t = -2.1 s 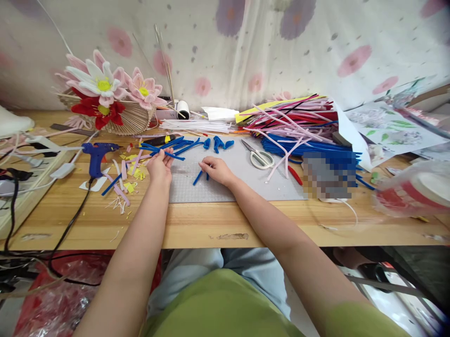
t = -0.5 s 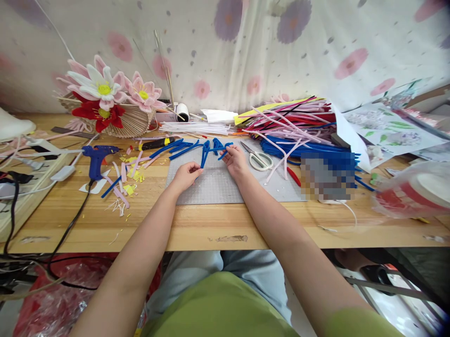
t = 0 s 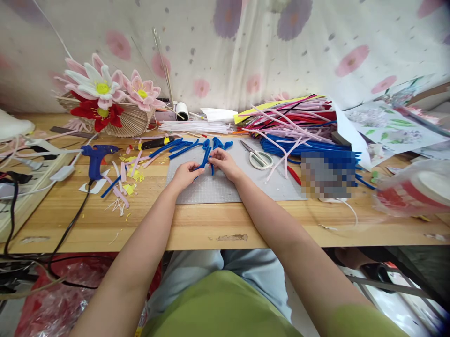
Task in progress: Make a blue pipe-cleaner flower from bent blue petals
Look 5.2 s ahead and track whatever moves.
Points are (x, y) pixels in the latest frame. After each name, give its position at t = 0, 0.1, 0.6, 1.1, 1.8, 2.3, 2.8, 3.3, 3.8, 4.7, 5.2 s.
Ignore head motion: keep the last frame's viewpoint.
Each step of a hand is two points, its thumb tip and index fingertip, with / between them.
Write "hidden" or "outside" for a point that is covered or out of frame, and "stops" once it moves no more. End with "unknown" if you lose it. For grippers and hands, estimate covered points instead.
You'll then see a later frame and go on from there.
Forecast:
blue pipe-cleaner petal piece: (206, 157) (205, 159) (205, 167) (207, 167) (197, 167) (195, 166) (196, 164) (198, 163) (203, 167) (202, 168) (201, 164)
left hand: (207, 170)/(204, 170) (207, 170)/(203, 171) (207, 168)/(207, 170) (208, 169)/(204, 175) (200, 157)/(197, 161) (196, 155)/(195, 159) (196, 155)/(196, 156) (200, 159)/(206, 159) (208, 166)/(210, 168) (208, 161)/(208, 163) (202, 161)/(203, 164)
right hand: (208, 159)/(212, 157) (203, 164)/(207, 161) (201, 160)/(205, 163) (209, 150)/(210, 156) (198, 164)/(204, 168) (195, 164)/(201, 168) (196, 166)/(197, 168) (194, 168)/(197, 174) (205, 157)/(208, 158) (203, 157)/(210, 158) (205, 161)/(203, 159)

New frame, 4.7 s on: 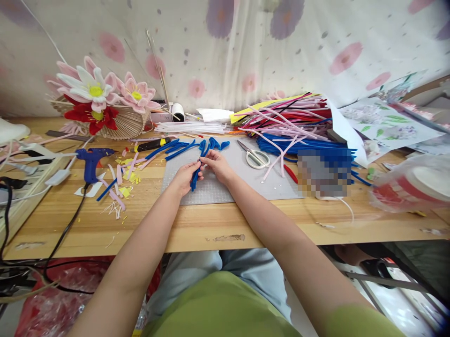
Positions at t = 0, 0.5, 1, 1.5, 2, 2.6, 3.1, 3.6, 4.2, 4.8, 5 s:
left hand: (204, 162)/(204, 163) (198, 162)/(199, 165) (197, 165)/(198, 165) (201, 166)/(201, 167) (199, 164)/(200, 166) (195, 166)/(196, 164) (202, 168)/(202, 170) (199, 161)/(201, 162) (194, 155)/(192, 161) (193, 154)/(192, 159) (193, 155)/(193, 156)
right hand: (199, 158)/(206, 159) (200, 162)/(199, 160) (197, 164)/(199, 164) (200, 160)/(205, 162) (199, 157)/(203, 150) (198, 160)/(198, 162) (201, 163)/(205, 164) (201, 155)/(202, 160) (192, 162)/(198, 165) (190, 167)/(190, 168) (192, 166)/(194, 170)

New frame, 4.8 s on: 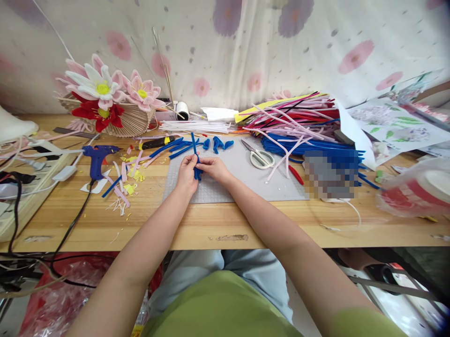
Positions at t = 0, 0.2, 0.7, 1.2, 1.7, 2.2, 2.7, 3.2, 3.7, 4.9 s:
left hand: (197, 153)/(196, 158) (197, 154)/(197, 155) (193, 156)/(195, 155) (204, 163)/(202, 163) (201, 162)/(203, 161) (202, 160)/(201, 160) (199, 158)/(197, 161) (195, 158)/(193, 163) (193, 159)/(192, 165) (199, 156)/(197, 159)
right hand: (194, 166)/(194, 166) (196, 164)/(197, 168) (202, 170)/(201, 171) (203, 164)/(202, 166) (202, 164)/(199, 165) (201, 166)/(200, 167) (199, 164)/(199, 168) (198, 162)/(200, 170) stops

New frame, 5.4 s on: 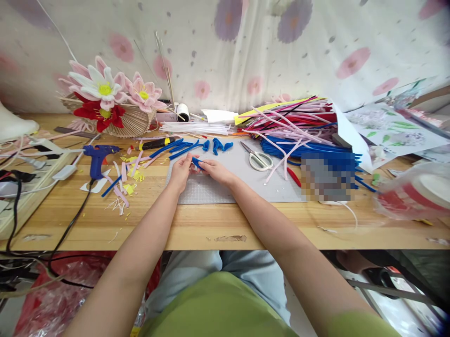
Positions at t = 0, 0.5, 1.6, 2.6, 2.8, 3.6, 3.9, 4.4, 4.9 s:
blue pipe-cleaner petal piece: (195, 163) (197, 163) (204, 169) (211, 163) stops
left hand: (196, 154)/(198, 159) (196, 154)/(197, 155) (209, 163)/(212, 166) (213, 172)/(209, 168) (210, 171)/(208, 167) (207, 170)/(204, 167) (207, 167)/(207, 166) (204, 161)/(206, 164) (207, 162)/(209, 165)
right hand: (196, 162)/(198, 171) (196, 164)/(195, 170) (204, 164)/(206, 167) (207, 157)/(213, 162) (208, 157)/(213, 162) (211, 155)/(217, 158) (210, 157)/(215, 160) (209, 156)/(214, 159) (207, 158)/(210, 162)

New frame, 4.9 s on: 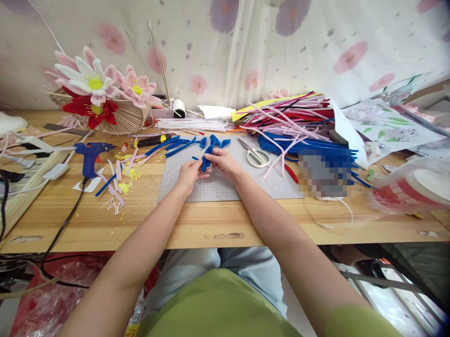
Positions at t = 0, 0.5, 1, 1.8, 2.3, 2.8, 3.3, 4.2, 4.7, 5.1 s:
blue pipe-cleaner petal piece: (207, 160) (207, 160) (206, 162) (201, 157) (202, 157) (204, 158) (207, 157) (198, 157) (200, 160) (204, 159)
right hand: (204, 155)/(207, 159) (202, 159)/(205, 162) (201, 160)/(202, 162) (202, 158)/(205, 165) (201, 159)/(207, 163) (199, 161)/(206, 164) (202, 160)/(207, 162) (203, 162)/(203, 164) stops

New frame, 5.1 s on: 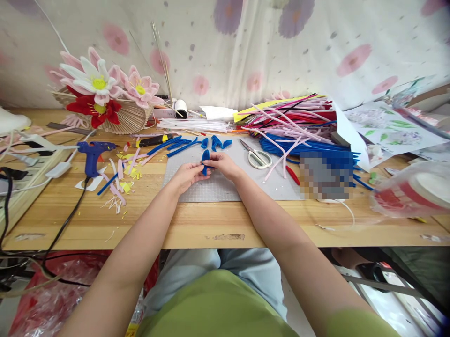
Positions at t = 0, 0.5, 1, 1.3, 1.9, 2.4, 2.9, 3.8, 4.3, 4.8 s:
right hand: (202, 163)/(206, 164) (201, 162)/(205, 164) (201, 159)/(204, 159) (207, 148)/(206, 155) (205, 159)/(208, 160) (205, 154)/(210, 160) (209, 156)/(211, 159) (210, 156)/(208, 156) (210, 153)/(212, 155) (209, 151)/(210, 153)

